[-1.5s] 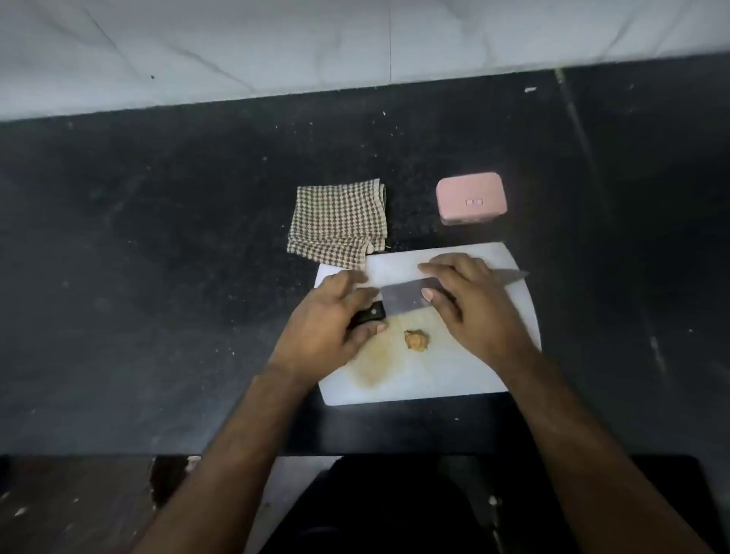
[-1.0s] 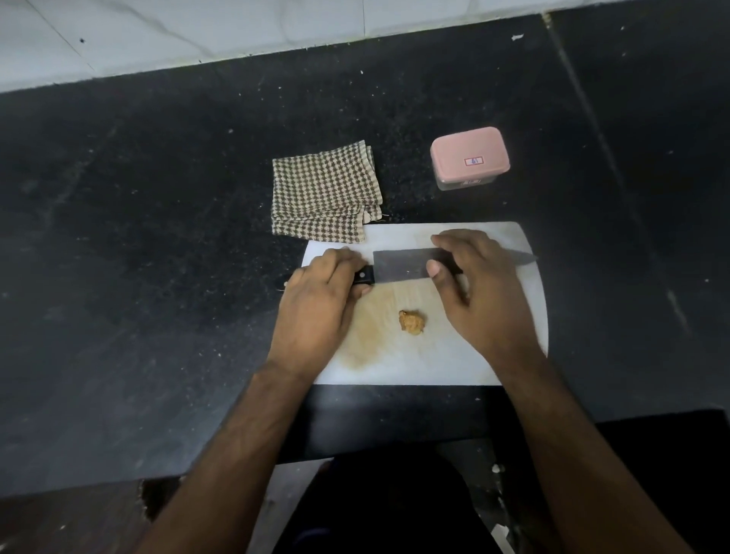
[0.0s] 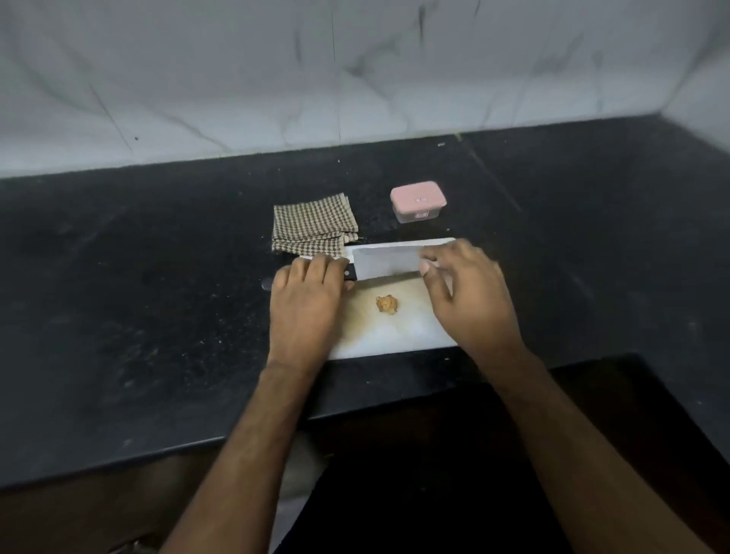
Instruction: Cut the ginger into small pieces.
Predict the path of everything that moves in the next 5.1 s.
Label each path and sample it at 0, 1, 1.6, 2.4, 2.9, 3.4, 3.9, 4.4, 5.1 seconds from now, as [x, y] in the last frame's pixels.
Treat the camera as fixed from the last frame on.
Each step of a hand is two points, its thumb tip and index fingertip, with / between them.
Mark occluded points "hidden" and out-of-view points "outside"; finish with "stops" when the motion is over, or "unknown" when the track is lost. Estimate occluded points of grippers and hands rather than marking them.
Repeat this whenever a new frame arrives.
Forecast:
chef's knife with black handle: [386, 262] [474, 316] [442, 308] [405, 285] [397, 290] stops
left hand: [343, 280]/[333, 267] [389, 345]/[392, 331] [396, 305]/[393, 296] [388, 292]/[386, 281] [388, 294]/[386, 281] [386, 294]/[389, 289] stops
right hand: [426, 264]/[423, 257] [489, 342]/[461, 345] [457, 343]/[453, 347] [426, 311]/[432, 309] [417, 316]/[424, 311] [424, 325]/[422, 315] [426, 329]/[421, 315] [433, 334]/[422, 312] [424, 316]/[414, 299]

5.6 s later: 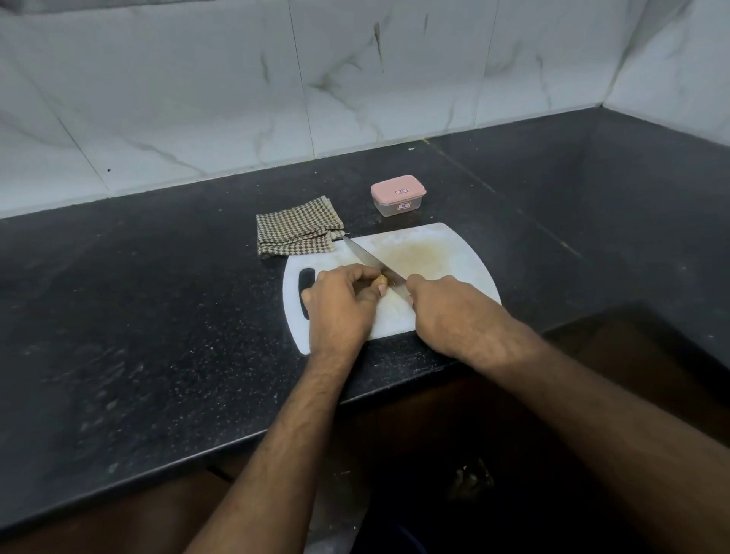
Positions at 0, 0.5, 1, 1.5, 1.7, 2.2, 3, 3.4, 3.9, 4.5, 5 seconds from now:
chef's knife with black handle: [380, 268] [403, 263] [396, 261] [404, 258] [397, 260] [386, 267] [381, 261] [404, 259] [391, 254] [383, 267] [378, 261]
piece of ginger: [380, 281] [375, 278] stops
small ginger offcut: hidden [393, 279] [393, 279] [400, 275] [423, 267] stops
left hand: [385, 281]/[384, 271] [369, 275]/[373, 263] [375, 281]/[366, 260] [369, 282]/[355, 257] [369, 284]/[357, 258] [366, 284]/[354, 253] [365, 286]/[358, 258] [362, 286]/[362, 258] [370, 282]/[364, 258] [366, 279]/[368, 267] [367, 278]/[362, 261]
right hand: [428, 297]/[416, 293] [431, 295]/[429, 292] [437, 303]/[425, 289] [436, 308]/[428, 285] [436, 309]/[423, 285] [431, 304]/[418, 287] [419, 289]/[415, 286] [445, 285]/[436, 280] [424, 279]/[426, 279] [419, 293]/[418, 289] [413, 298]/[412, 284]

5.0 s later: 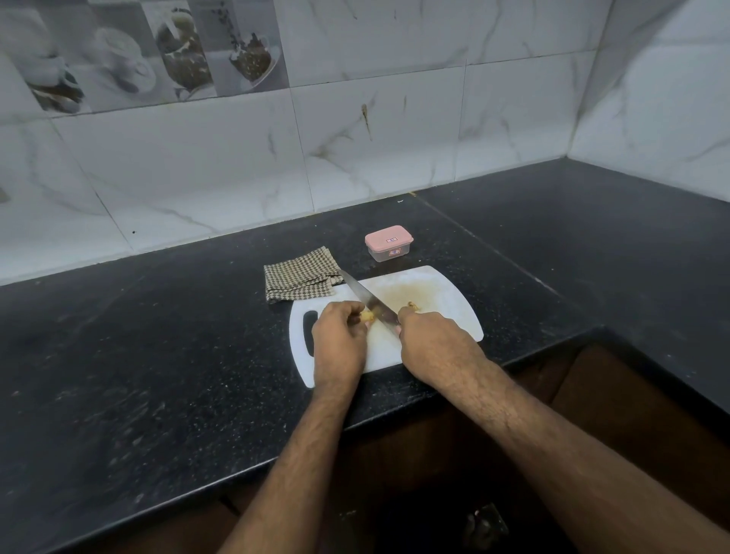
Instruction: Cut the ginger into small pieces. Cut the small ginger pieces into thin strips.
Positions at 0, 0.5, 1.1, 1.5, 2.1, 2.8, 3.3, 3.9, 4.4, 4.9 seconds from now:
chef's knife with black handle: [372, 302] [373, 302] [372, 303] [374, 304] [372, 307] [396, 294] [400, 312] [413, 320] [403, 311] [398, 290]
left hand: [364, 317]/[359, 302] [364, 314]/[365, 306] [363, 316]/[363, 304] [363, 316]/[362, 303] [363, 318]/[365, 307] [366, 326]/[366, 317] [371, 331]/[377, 310] [386, 317]/[403, 296] [369, 322]/[363, 294] [364, 325]/[364, 313]
right hand: [404, 332]/[403, 320] [415, 336]/[404, 321] [415, 329]/[401, 315] [416, 327]/[399, 314] [410, 330]/[399, 320] [434, 322]/[427, 319] [421, 331]/[436, 317] [424, 338]/[436, 320] [427, 341]/[438, 317] [413, 319]/[422, 317]

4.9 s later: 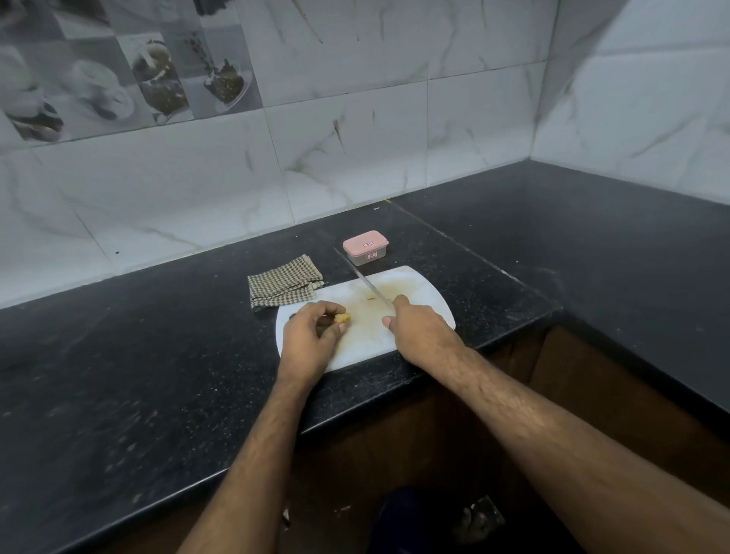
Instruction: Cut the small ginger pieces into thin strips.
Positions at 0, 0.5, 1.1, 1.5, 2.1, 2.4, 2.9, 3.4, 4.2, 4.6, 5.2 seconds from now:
chef's knife with black handle: [373, 288] [359, 293] [359, 295] [358, 294] [357, 294] [355, 299] [352, 313] [352, 314] [346, 311] [343, 313] [360, 303]
right hand: [388, 314]/[397, 311] [384, 314]/[382, 313] [382, 315]/[382, 314] [381, 315]/[383, 313] [382, 319]/[379, 310] [382, 324]/[377, 315] [373, 331]/[374, 330] [376, 335]/[376, 329] [388, 335]/[366, 315] [381, 343]/[366, 324] [388, 325]/[380, 317]

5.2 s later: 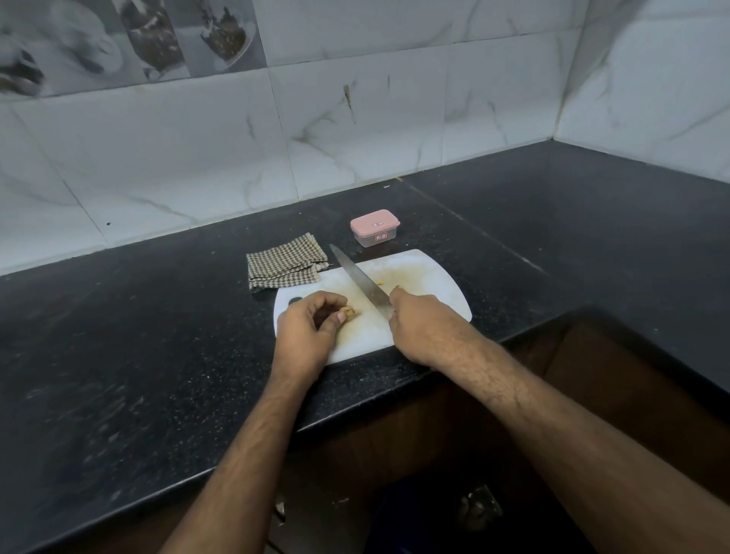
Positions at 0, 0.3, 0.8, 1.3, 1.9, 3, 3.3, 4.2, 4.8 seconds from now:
chef's knife with black handle: [370, 289] [369, 290] [369, 266] [371, 259] [355, 265] [354, 292] [354, 291] [346, 287] [339, 289]
right hand: [400, 315]/[391, 304] [395, 316]/[397, 314] [362, 290]/[375, 304] [378, 290]/[386, 294] [366, 284]/[374, 292] [373, 308]/[375, 319] [374, 309]/[376, 320] [371, 310]/[371, 310] [373, 312]/[368, 300]

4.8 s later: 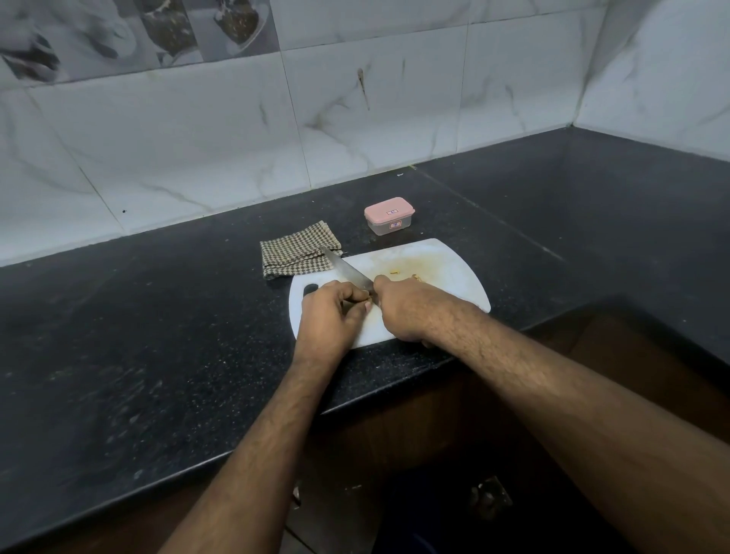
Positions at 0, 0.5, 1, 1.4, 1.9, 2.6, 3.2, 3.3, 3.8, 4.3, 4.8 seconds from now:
chef's knife with black handle: [355, 276] [356, 280] [391, 266] [388, 268] [377, 264] [367, 272] [368, 271] stops
piece of ginger: [372, 298] [367, 300] [362, 296] [360, 297] [360, 298] [360, 297] [359, 293] [358, 289] [361, 292] stops
left hand: [365, 304]/[367, 300] [363, 303]/[366, 299] [359, 302]/[357, 286] [361, 303]/[362, 287] [361, 304]/[359, 287] [369, 301]/[359, 288] [359, 299]/[363, 288] [357, 297]/[360, 285] [359, 299]/[365, 287] [364, 303]/[361, 295] [361, 303]/[361, 292]
right hand: [388, 299]/[383, 288] [396, 300]/[384, 292] [414, 290]/[417, 294] [410, 300]/[402, 279] [398, 288]/[390, 281] [390, 297]/[392, 296] [390, 296]/[392, 293] [391, 296]/[392, 293] [392, 296]/[395, 295] [391, 294]/[394, 296] [389, 290]/[390, 290]

